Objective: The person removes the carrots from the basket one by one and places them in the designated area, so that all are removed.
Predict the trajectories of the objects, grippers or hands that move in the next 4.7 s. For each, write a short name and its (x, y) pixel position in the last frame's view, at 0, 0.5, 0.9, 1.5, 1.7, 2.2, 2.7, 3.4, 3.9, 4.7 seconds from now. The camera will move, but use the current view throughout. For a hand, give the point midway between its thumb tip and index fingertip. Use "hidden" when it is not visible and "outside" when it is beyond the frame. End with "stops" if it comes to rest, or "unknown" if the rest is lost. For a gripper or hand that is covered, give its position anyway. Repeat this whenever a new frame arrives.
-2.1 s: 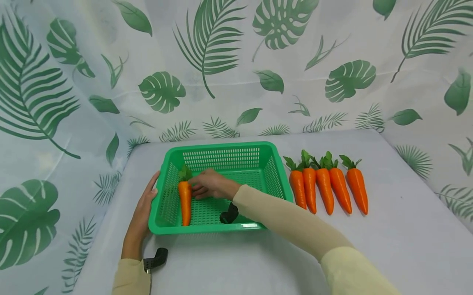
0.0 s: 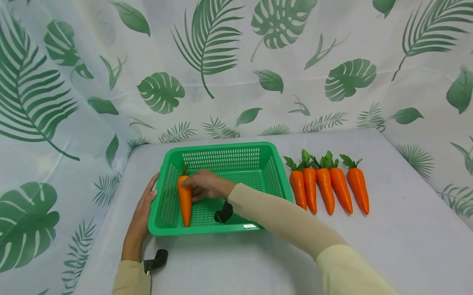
orange toy carrot with green leaves: (186, 195) (192, 190) (200, 183) (213, 176) (217, 175) (228, 172) (241, 166) (259, 158) (279, 154) (304, 156)
right hand: (191, 186) (198, 179) (205, 174) (217, 166) (221, 165) (232, 162) (245, 155) (263, 146) (283, 142) (309, 141)

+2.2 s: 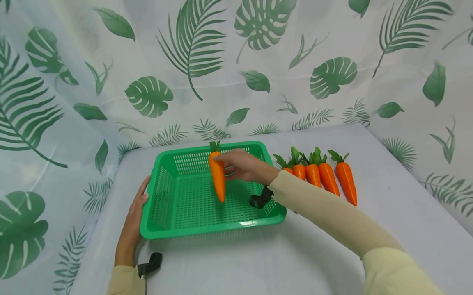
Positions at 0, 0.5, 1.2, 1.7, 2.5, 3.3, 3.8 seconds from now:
orange toy carrot with green leaves: (218, 172) (230, 166) (248, 157) (267, 152) (291, 153) (311, 157) (329, 162)
right hand: (221, 161) (234, 155) (251, 145) (271, 140) (295, 138) (315, 143) (331, 146)

